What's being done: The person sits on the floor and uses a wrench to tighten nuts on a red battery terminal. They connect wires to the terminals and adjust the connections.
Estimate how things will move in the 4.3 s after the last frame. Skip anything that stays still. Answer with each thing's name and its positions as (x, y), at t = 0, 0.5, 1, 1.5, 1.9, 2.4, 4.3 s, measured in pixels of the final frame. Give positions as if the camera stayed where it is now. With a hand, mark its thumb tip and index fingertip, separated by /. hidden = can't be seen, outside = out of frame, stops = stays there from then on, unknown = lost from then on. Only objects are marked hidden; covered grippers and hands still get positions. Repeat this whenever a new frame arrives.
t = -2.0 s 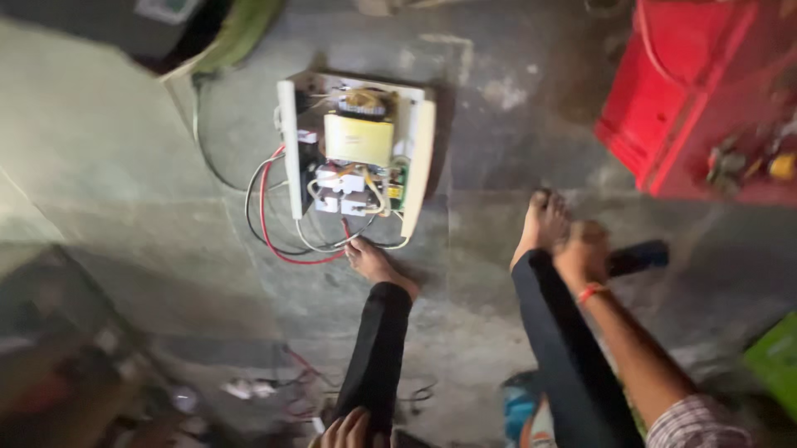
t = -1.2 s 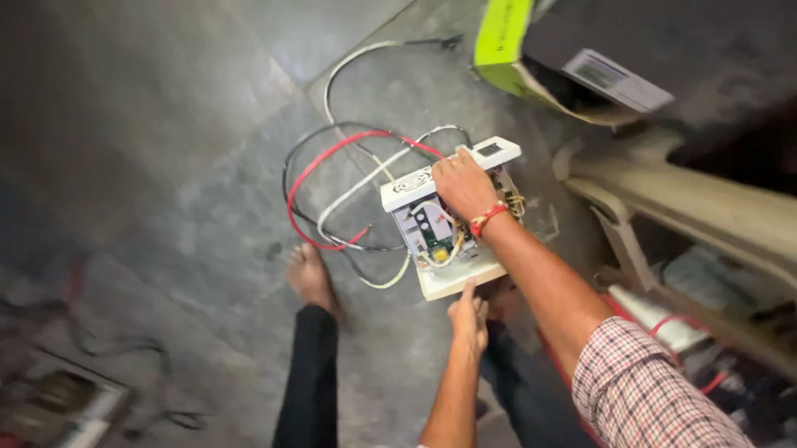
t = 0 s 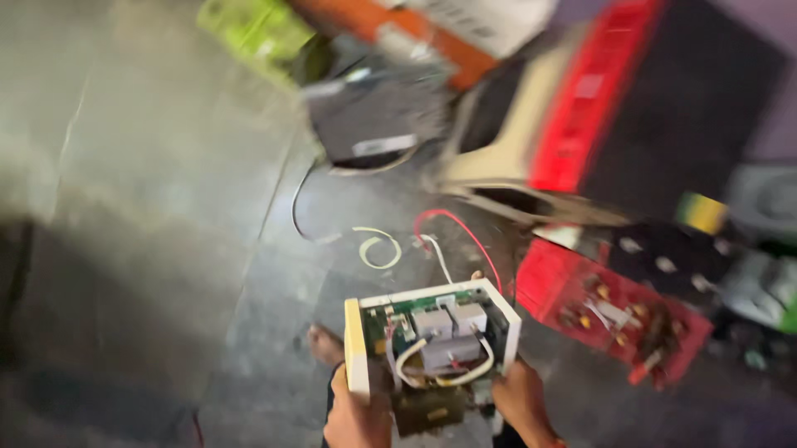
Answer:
open white inverter: (430, 358) (587, 327) (650, 319) (653, 283) (641, 264) (657, 270) (596, 270)
red inverter cable: (463, 229) hidden hidden hidden hidden hidden (576, 444)
white power cord with black plug: (301, 231) (459, 246) (527, 277) (479, 246) (445, 231) (483, 249) outside
left hand: (374, 378)/(346, 362) (461, 305)/(445, 249) (521, 250)/(507, 207) (524, 270)/(504, 214) (480, 314)/(473, 252) (465, 306)/(473, 249) (552, 250)/(557, 237)
right hand: (499, 376)/(503, 360) (577, 366)/(592, 374) (625, 349)/(622, 353) (619, 326)/(621, 328) (626, 342)/(628, 340) (616, 337)/(619, 326) (531, 407)/(539, 396)

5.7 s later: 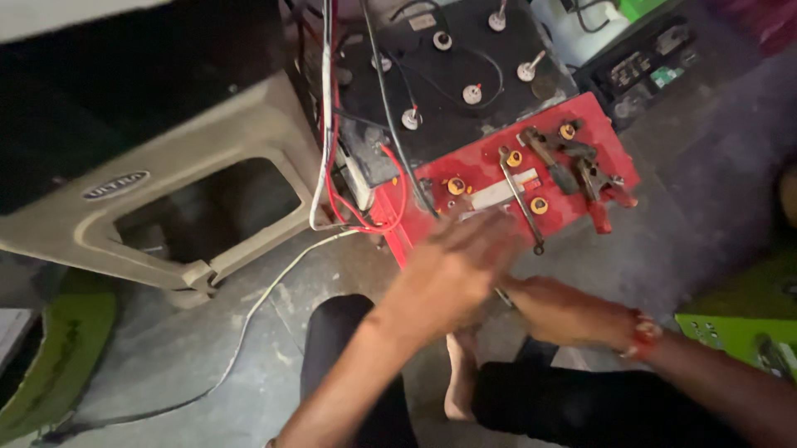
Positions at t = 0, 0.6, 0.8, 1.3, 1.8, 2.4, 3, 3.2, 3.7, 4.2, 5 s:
red inverter cable: (336, 193) (336, 193) (336, 193) (321, 214) (306, 188) (298, 229) (304, 189) (286, 164) (397, 141) (339, 183) (315, 196)
black inverter cable: (398, 149) (386, 230) (427, 169) (285, 190) (290, 204) (277, 189) (284, 195) (328, 212) (335, 215) (344, 224) (342, 234)
left hand: (485, 268)/(503, 237) (487, 240)/(485, 214) (418, 209)/(412, 185) (241, 264)/(240, 237) (226, 272)/(215, 240) (227, 273)/(226, 238) (237, 268)/(239, 241) (281, 272)/(285, 248) (366, 296)/(367, 276) (429, 277)/(421, 269) (422, 262)/(421, 247)
right hand: (520, 316)/(504, 292) (541, 216)/(527, 179) (495, 204)/(491, 184) (360, 229)/(352, 218) (340, 258)/(329, 234) (296, 260)/(307, 257) (314, 253)/(312, 242) (368, 238)/(360, 226) (498, 217)/(500, 202) (483, 266)/(459, 249) (446, 253)/(441, 244)

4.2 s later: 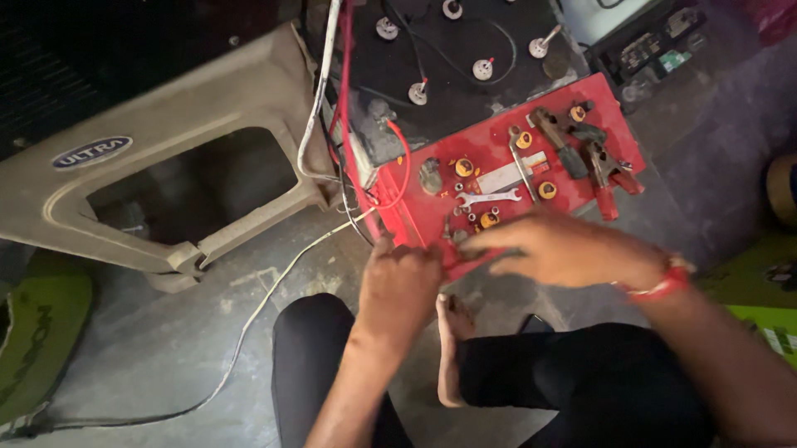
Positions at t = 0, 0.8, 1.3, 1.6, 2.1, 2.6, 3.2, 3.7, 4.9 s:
red inverter cable: (351, 168) (325, 182) (331, 179) (342, 175) (355, 163) (358, 154) (354, 164) (389, 139) (402, 129)
small metal bolt: hidden (453, 230) (482, 218) (481, 223) (488, 224) (482, 214) (466, 249) hidden hidden
left hand: (439, 271)/(430, 262) (433, 255)/(432, 240) (442, 229)/(433, 225) (453, 230)/(444, 225) (477, 239)/(466, 233) (468, 242)/(467, 221) (454, 266)/(450, 252) (440, 271)/(460, 260) (444, 250)/(456, 236)
right hand: (497, 262)/(472, 243) (454, 246)/(448, 237) (499, 225)/(487, 215) (497, 227)/(485, 220) (495, 230)/(492, 218) (489, 219)/(481, 208) (481, 248)/(467, 244) (506, 218)/(492, 202) (517, 222)/(506, 197)

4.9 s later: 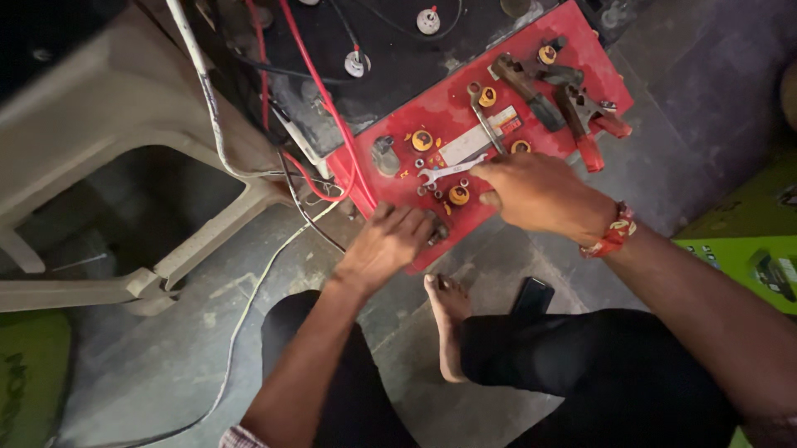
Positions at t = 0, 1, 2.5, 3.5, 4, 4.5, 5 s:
red inverter cable: (336, 118) (356, 94) (426, 94) (351, 82) (355, 86) (351, 84) (356, 90)
small silver open-end wrench: (453, 169) (453, 169) (453, 169) (453, 169) (447, 166) (462, 142) (479, 137)
left hand: (413, 239)/(423, 223) (412, 185)/(395, 193) (449, 249)/(445, 225) (435, 236)/(437, 211) (438, 235)/(443, 218) (436, 231)/(427, 214) (435, 230)/(429, 227)
right hand: (485, 200)/(471, 173) (444, 236)/(437, 223) (460, 235)/(440, 227) (459, 217)/(456, 209) (451, 165)/(443, 159) (467, 161)/(456, 148) (440, 177)/(439, 166)

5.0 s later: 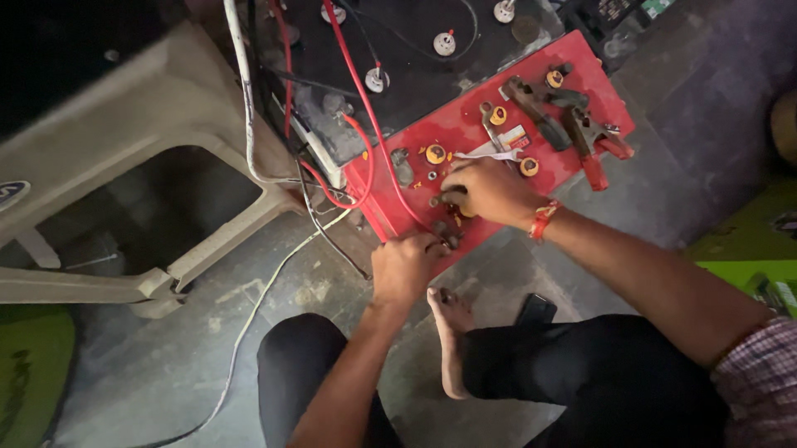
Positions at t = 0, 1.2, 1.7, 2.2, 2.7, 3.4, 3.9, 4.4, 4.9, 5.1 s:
small metal nut: hidden (452, 212) (452, 212) (452, 212) (452, 212) (453, 208) (472, 237) (466, 238) stops
right hand: (449, 197)/(449, 187) (475, 235)/(470, 230) (475, 233)/(468, 232) (465, 244)/(454, 237) (492, 203)/(477, 192) (459, 210)/(455, 199) (479, 239)/(473, 237) (473, 234)/(463, 236) (469, 232)/(467, 247) (465, 228)/(465, 249)

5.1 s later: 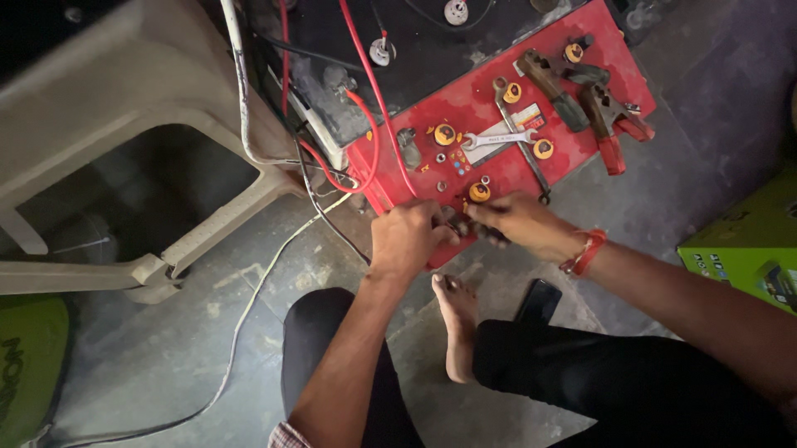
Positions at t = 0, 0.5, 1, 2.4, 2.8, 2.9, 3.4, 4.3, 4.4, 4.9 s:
right hand: (470, 209)/(469, 232) (478, 196)/(487, 231) (484, 203)/(480, 204) (500, 239)/(477, 209) (502, 235)/(474, 199) (500, 233)/(474, 201) (506, 235)/(480, 208) (503, 239)/(468, 207) (498, 238)/(465, 208) (500, 240)/(460, 203)

